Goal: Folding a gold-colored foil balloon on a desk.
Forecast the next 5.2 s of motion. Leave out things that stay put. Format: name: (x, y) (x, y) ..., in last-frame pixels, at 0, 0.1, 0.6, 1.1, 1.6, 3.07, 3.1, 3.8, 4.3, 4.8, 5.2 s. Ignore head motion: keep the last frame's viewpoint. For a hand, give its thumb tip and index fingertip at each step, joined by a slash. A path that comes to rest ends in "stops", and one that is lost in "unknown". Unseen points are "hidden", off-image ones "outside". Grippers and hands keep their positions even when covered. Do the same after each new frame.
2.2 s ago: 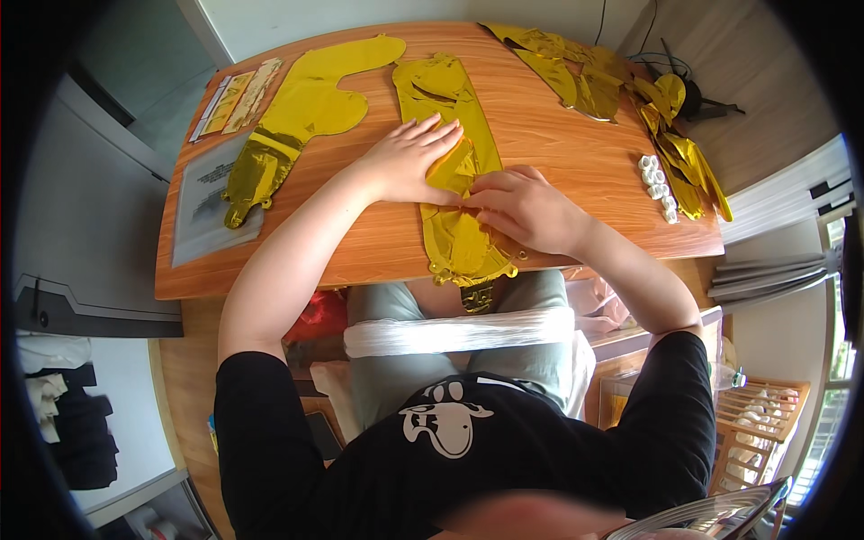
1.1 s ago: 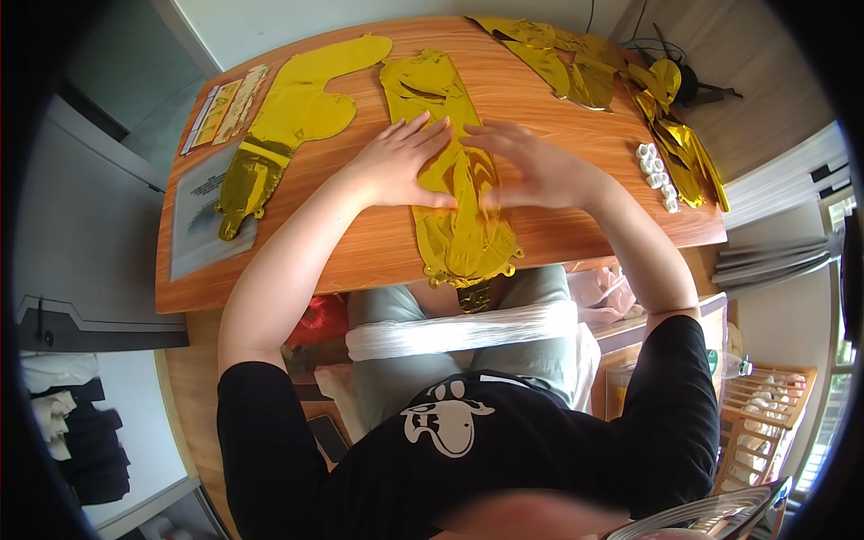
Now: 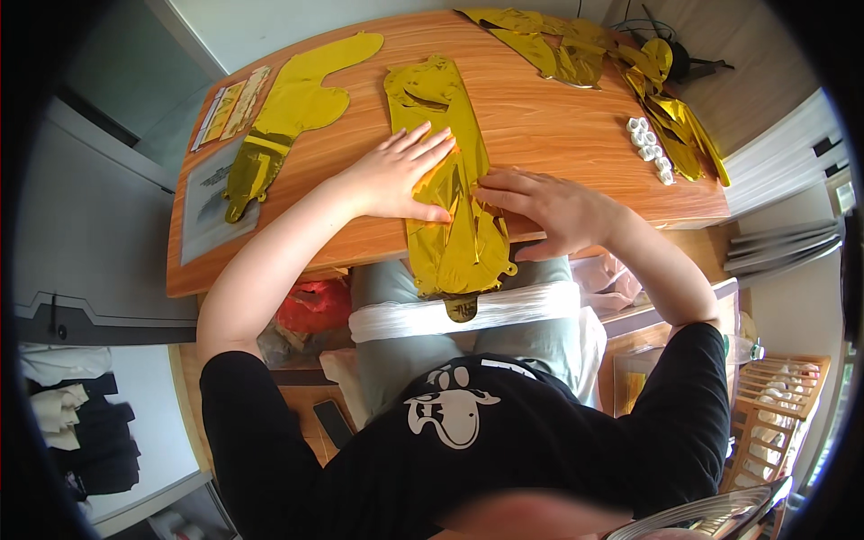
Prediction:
gold foil balloon: (445, 178) (448, 182) (450, 183) (453, 186) (454, 183) (455, 160) (453, 157) (450, 148) stops
left hand: (442, 221)/(453, 138) (445, 224)/(455, 141) (419, 142)/(433, 110) (423, 247)/(462, 208) (424, 238)/(465, 209) (423, 191)/(440, 177) (420, 186)/(436, 173) (423, 205)/(391, 142) (463, 258)/(459, 205) (466, 259)/(467, 210) (468, 261)/(470, 214)
right hand: (520, 241)/(480, 188) (516, 242)/(479, 194) (499, 237)/(470, 216) (506, 247)/(474, 227) (520, 238)/(497, 212) (497, 189)/(478, 168) (494, 188)/(475, 170) (468, 175)/(467, 180) (467, 176)/(467, 181) (504, 201)/(499, 163) (504, 209)/(512, 175)

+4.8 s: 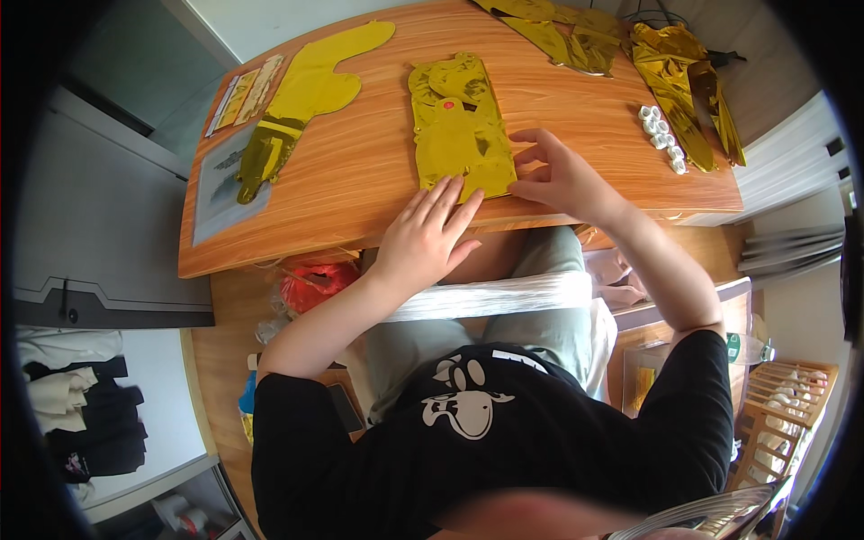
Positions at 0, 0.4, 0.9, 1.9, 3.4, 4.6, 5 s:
gold foil balloon: (459, 128) (460, 128) (461, 130) (475, 149) (472, 159) (471, 172) (471, 170)
left hand: (475, 242)/(476, 192) (477, 243)/(480, 196) (476, 243)/(481, 197) (444, 235)/(450, 227) (444, 250)/(442, 164) (423, 221)/(450, 176) (422, 224)/(447, 175)
right hand: (514, 184)/(510, 146) (514, 192)/(522, 158) (535, 185)/(536, 163) (542, 226)/(541, 219) (526, 242)/(516, 164) (524, 210)/(502, 169) (525, 207)/(500, 172)

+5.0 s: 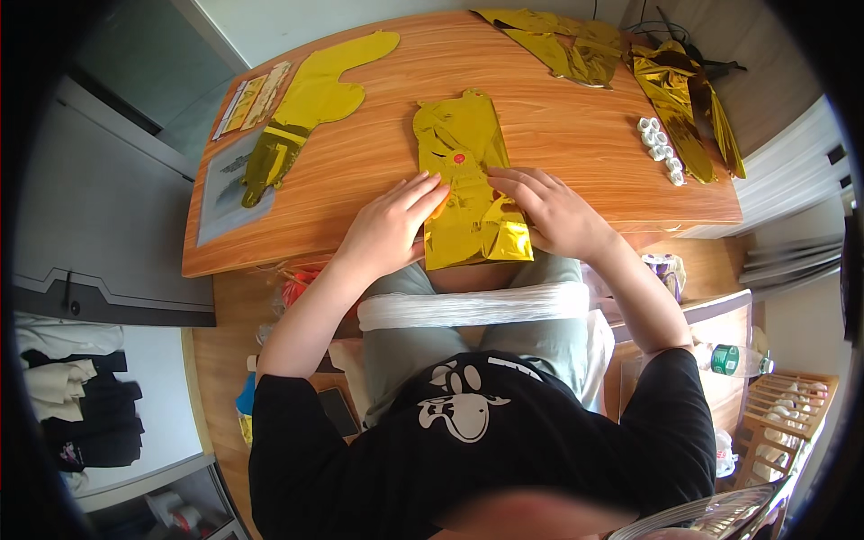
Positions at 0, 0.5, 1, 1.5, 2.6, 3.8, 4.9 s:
gold foil balloon: (468, 181) (470, 154) (460, 139) (465, 153) (469, 154) (470, 139) (474, 142)
left hand: (420, 232)/(445, 185) (419, 211)/(438, 182) (427, 166)/(415, 165) (430, 212)/(433, 186) (433, 202)/(433, 180) (472, 172)/(487, 133) (474, 181)/(486, 140)
right hand: (521, 217)/(497, 183) (521, 194)/(508, 174) (503, 155)/(509, 136) (513, 195)/(511, 176) (515, 196)/(504, 182) (502, 158)/(515, 121) (520, 179)/(540, 158)

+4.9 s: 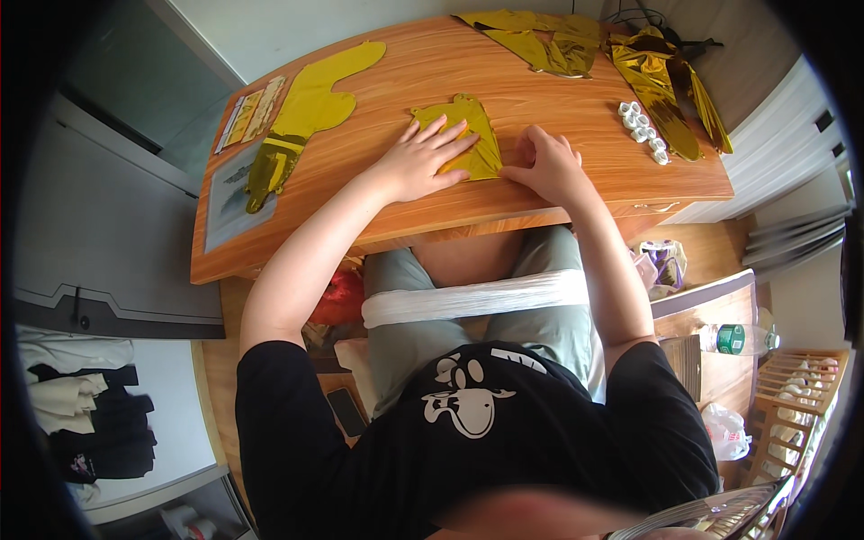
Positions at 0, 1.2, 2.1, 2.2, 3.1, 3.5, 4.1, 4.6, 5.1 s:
left hand: (464, 176)/(474, 136) (425, 195)/(410, 123) unknown

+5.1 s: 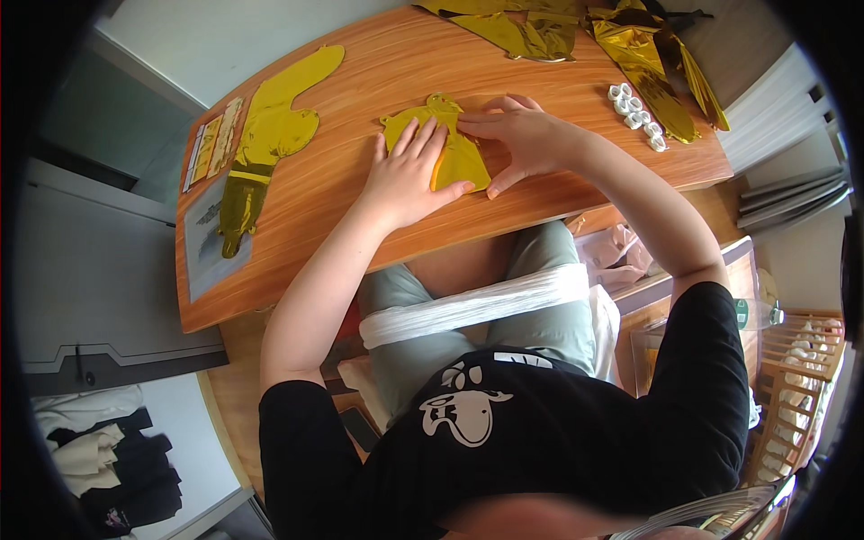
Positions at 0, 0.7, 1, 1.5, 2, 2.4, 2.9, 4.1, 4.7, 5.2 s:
gold foil balloon: (443, 148) (444, 145) (444, 147) (430, 157) (464, 191) (472, 205) (444, 193) (464, 199) stops
right hand: (491, 188)/(460, 123) (490, 174)/(498, 173) (495, 177)/(509, 175) (489, 225)/(483, 184) (530, 234)/(522, 225) (538, 235)/(536, 229) (473, 133)/(471, 128) (493, 148)/(474, 140) (493, 155)/(478, 146) (491, 149)/(479, 146)

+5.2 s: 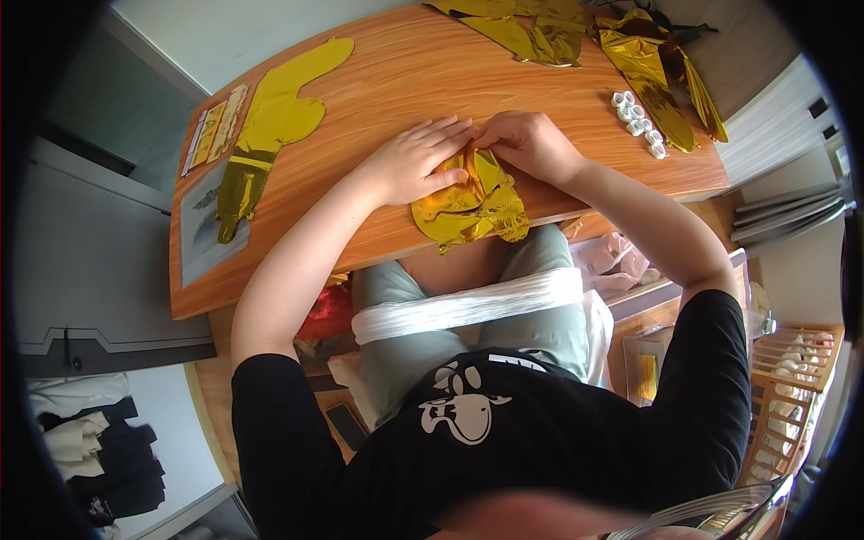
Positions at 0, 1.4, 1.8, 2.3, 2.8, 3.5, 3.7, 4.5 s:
right hand: (495, 146)/(483, 143) (507, 168)/(487, 158) (509, 169)/(489, 158) (523, 202)/(503, 185) (500, 174)/(488, 163) (466, 166)/(460, 146) (473, 165)/(468, 145) (489, 193)/(486, 179)

